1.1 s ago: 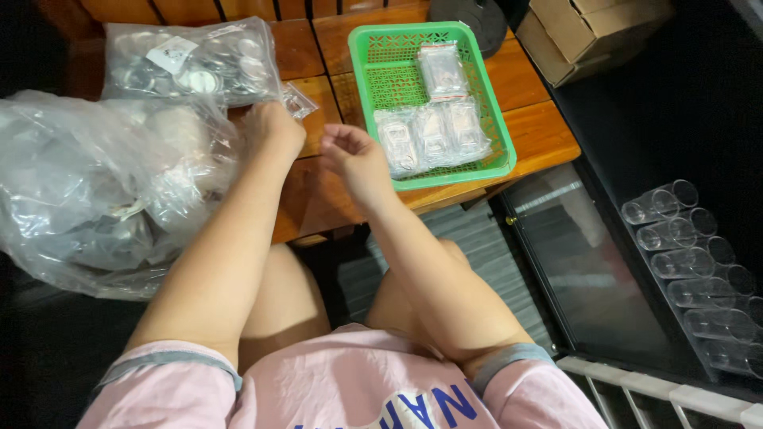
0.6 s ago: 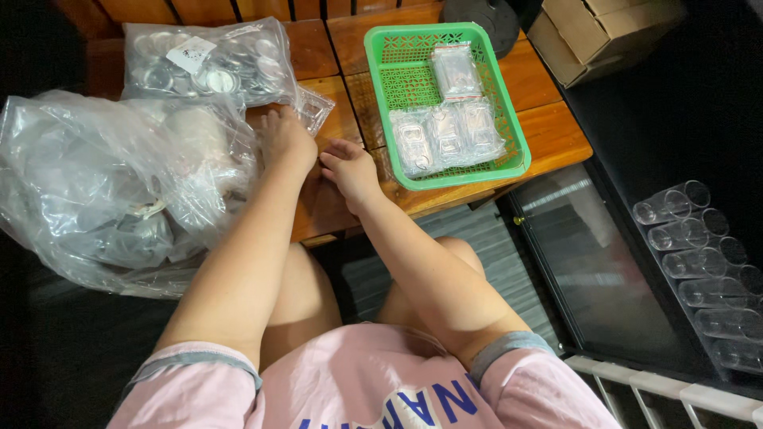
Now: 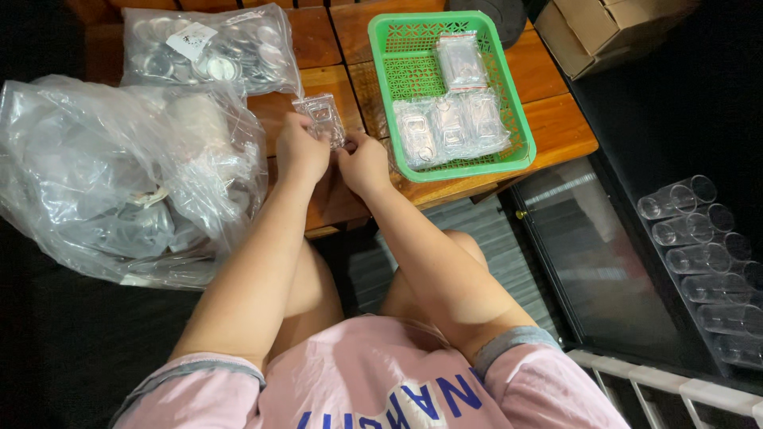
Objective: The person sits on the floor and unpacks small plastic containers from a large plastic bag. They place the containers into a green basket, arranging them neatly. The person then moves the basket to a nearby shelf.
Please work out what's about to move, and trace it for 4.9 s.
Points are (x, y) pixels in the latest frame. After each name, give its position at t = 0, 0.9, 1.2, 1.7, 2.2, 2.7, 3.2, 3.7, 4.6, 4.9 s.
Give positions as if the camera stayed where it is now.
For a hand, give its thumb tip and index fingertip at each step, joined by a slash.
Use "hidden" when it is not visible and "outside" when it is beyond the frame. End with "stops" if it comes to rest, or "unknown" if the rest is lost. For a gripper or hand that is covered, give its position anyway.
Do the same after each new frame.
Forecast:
small clear zip bag with metal piece: (320, 122) (327, 107) (354, 95) (432, 88) (424, 122) (424, 124) (427, 134) (427, 134) (432, 145) (461, 155)
green plastic basket: (451, 93) (451, 93) (451, 93) (451, 93) (451, 93) (451, 93) (451, 93) (451, 95) (454, 107) (469, 114)
left hand: (325, 136)/(309, 127) (327, 129)/(320, 123) (346, 116)/(340, 108) (418, 99)/(417, 93) (418, 132)/(416, 135) (416, 131)/(412, 140) (414, 149)/(374, 116) (417, 161)/(398, 149) (408, 167)/(406, 175) (452, 192)/(450, 208)
right hand: (333, 150)/(342, 140) (346, 136)/(348, 128) (375, 126)/(385, 110) (445, 115)/(456, 99) (444, 138)/(440, 123) (438, 146)/(432, 137) (529, 125)/(544, 111) (536, 132)/(527, 133) (551, 148)/(543, 147) (529, 181)/(529, 183)

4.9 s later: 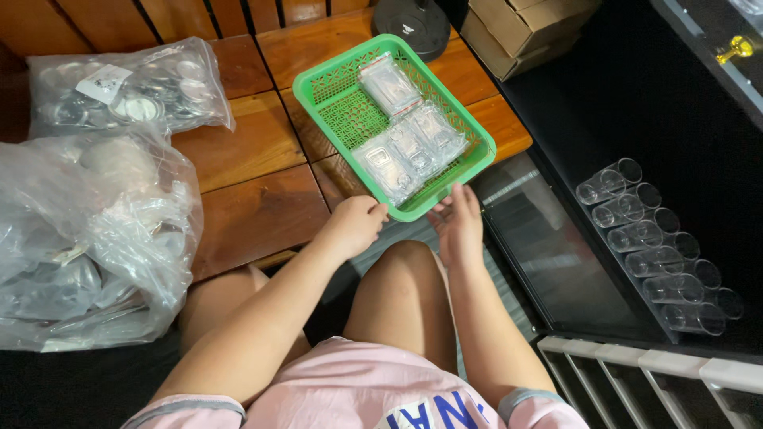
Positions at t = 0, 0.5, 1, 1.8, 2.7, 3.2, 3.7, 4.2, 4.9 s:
small clear zip bag with metal piece: (386, 168) (388, 168) (394, 172) (434, 169) (466, 160) (532, 158) (612, 132) (647, 110) (627, 105)
green plastic basket: (395, 126) (397, 125) (392, 129) (402, 146) (420, 143) (479, 142) (559, 115) (597, 95) (590, 92)
left hand: (384, 205)/(385, 221) (326, 93)/(314, 72) (310, 122)/(301, 90) (379, 237)/(360, 230) (341, 137)/(329, 131) (407, 134)/(394, 128) (487, 104)/(474, 97) (533, 82)/(520, 79) (548, 108)/(533, 79)
right hand: (459, 185)/(463, 186) (420, 207)/(426, 215) (447, 203)/(452, 204) (443, 201)/(445, 202) (401, 217)/(406, 222) (468, 214)/(477, 219) (540, 187)/(549, 192) (575, 160)/(581, 164) (569, 148)/(573, 149)

